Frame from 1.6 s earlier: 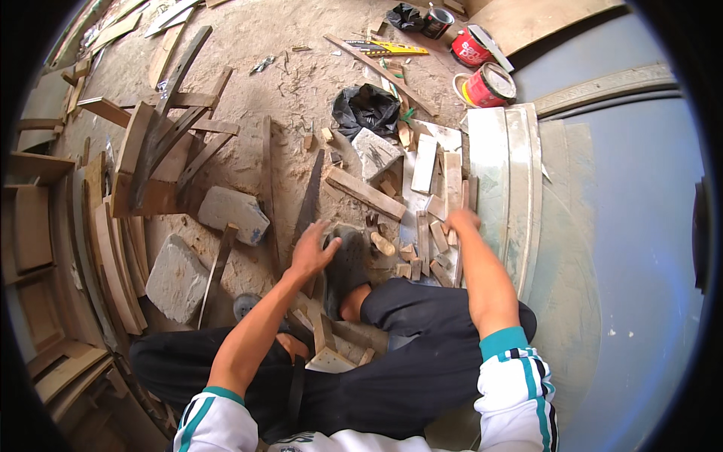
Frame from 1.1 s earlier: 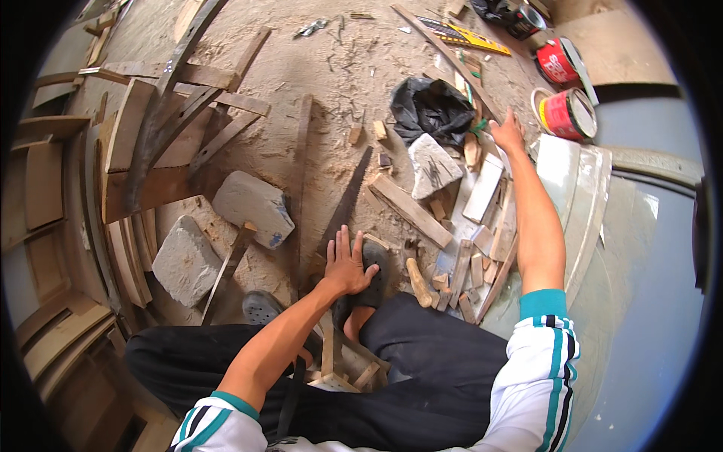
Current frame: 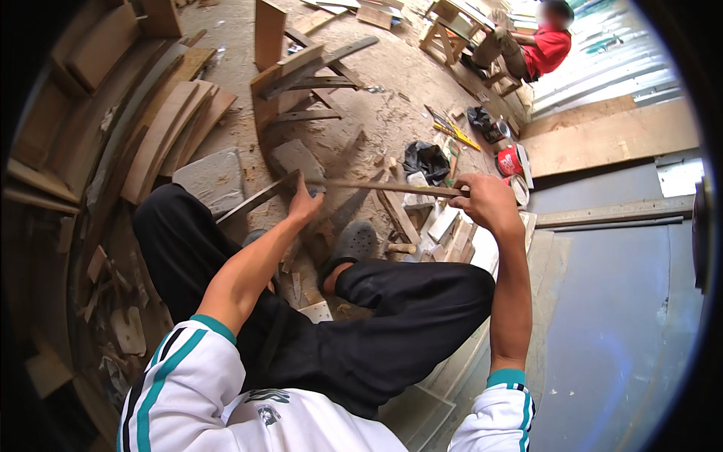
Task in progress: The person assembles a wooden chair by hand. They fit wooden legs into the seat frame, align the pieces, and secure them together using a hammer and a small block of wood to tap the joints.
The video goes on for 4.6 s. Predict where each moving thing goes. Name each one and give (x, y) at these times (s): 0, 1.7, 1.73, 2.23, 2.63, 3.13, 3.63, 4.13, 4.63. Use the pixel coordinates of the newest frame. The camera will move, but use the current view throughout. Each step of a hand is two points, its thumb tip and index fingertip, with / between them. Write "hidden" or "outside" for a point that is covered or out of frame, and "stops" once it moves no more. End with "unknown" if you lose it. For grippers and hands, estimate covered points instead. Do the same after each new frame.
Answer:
thin brown wooden slat: (386, 186) (269, 90) (269, 90) (267, 100) (321, 84) (316, 225) (310, 227) (327, 212) (324, 205)
long brown wooden slat with nail holes: (330, 175) (330, 175) (330, 175) (330, 175) (330, 175) (330, 175) (330, 175) (330, 175) (338, 201)
long grey wooden slat: (251, 203) (251, 203) (251, 203) (251, 203) (234, 217) (227, 208) (212, 191) stops
left hand: (324, 195)/(304, 179) (256, 103)/(259, 77) (255, 101)/(257, 75) (259, 98)/(260, 83) (261, 199)/(251, 186) (248, 198)/(246, 181) (231, 172)/(235, 153) (235, 164)/(234, 152) (243, 165)/(237, 152)
right hand: (452, 202)/(461, 190) (262, 84)/(274, 82) (261, 84)/(273, 82) (261, 98)/(270, 87) (314, 78)/(322, 80) (318, 214)/(320, 219) (308, 225)/(320, 228) (324, 219)/(336, 223) (327, 204)/(328, 209)

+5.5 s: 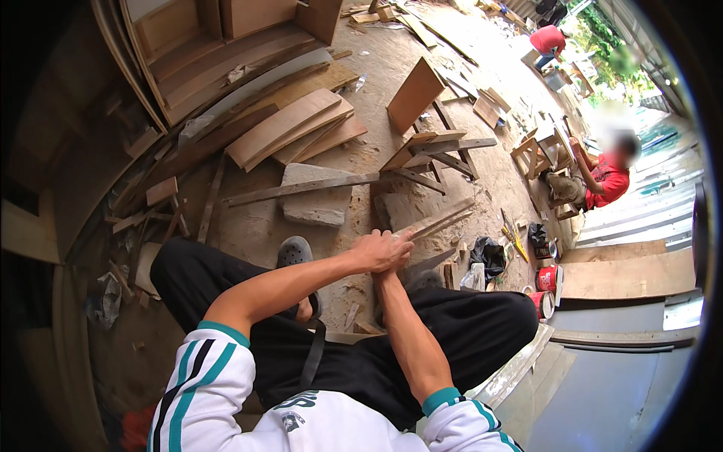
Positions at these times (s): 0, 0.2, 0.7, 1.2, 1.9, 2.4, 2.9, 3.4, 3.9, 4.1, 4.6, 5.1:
thin brown wooden slat: (398, 243) (386, 251) (369, 237) (375, 201) (383, 219) (382, 228) (382, 236) (382, 237) (415, 203) (427, 180) (404, 208) (374, 233)
long brown wooden slat with nail holes: (390, 240) (387, 229) (350, 218) (364, 193) (363, 174) (360, 169) (361, 172) (355, 164) (330, 157) (330, 162) (332, 154) (344, 149)
left hand: (413, 258)/(391, 234) (379, 252)/(356, 236) (279, 242)/(273, 228) (331, 214)/(312, 200) (344, 177)/(325, 170) (348, 171)/(324, 169) (352, 172)/(328, 169) (348, 166)/(323, 163) (359, 164)/(332, 161) (356, 166)/(330, 164) stops
right hand: (400, 232)/(388, 230) (401, 230)/(390, 233) (385, 209)/(386, 217) (379, 184)/(375, 188) (396, 200)/(387, 203) (393, 210)/(385, 214) (391, 218)/(383, 223) (390, 218)/(383, 225) (412, 193)/(413, 198) (420, 174)/(420, 179) (399, 194)/(394, 199) (387, 208)/(376, 219)

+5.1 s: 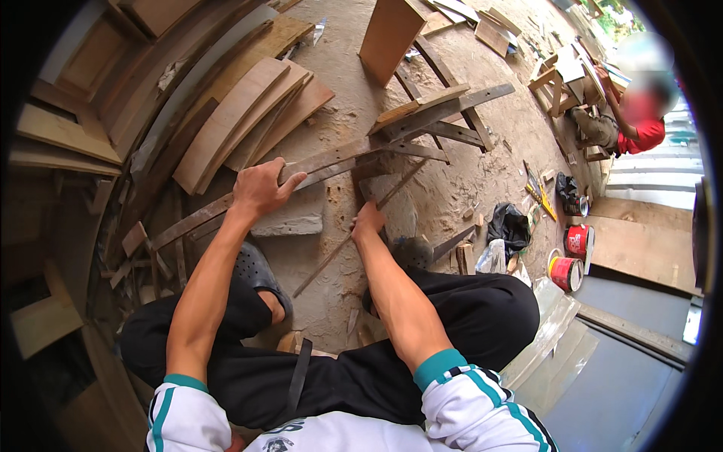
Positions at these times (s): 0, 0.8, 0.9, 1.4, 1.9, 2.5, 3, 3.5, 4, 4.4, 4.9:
thin brown wooden slat: (363, 224) (341, 188) (343, 189) (342, 197) (345, 194) (343, 185) (369, 203) (370, 210) (382, 206) (409, 203) (440, 133)
long brown wooden slat with nail holes: (260, 188) (269, 180) (268, 180) (267, 180) (267, 181) (266, 181) (266, 187) (269, 191) (273, 194) (276, 193) (263, 200)
right hand: (373, 191)/(364, 203) (357, 162)/(358, 166) (359, 161)/(361, 164) (356, 161)/(355, 167) (358, 160)/(357, 164) (363, 157)/(356, 164) (386, 174)/(379, 175) (380, 182)/(373, 187) (392, 179)/(385, 183) (428, 171)/(415, 173) (444, 108)/(441, 116)

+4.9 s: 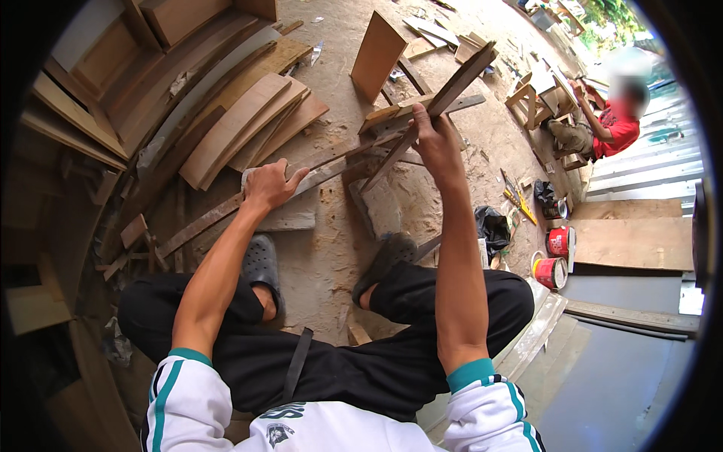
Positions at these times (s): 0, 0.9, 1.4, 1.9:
thin brown wooden slat: (418, 127) (367, 95) (364, 99) (369, 102)
right hand: (421, 105)/(419, 115) (353, 89)/(367, 91) (347, 104)/(366, 103) (355, 110)/(370, 105)

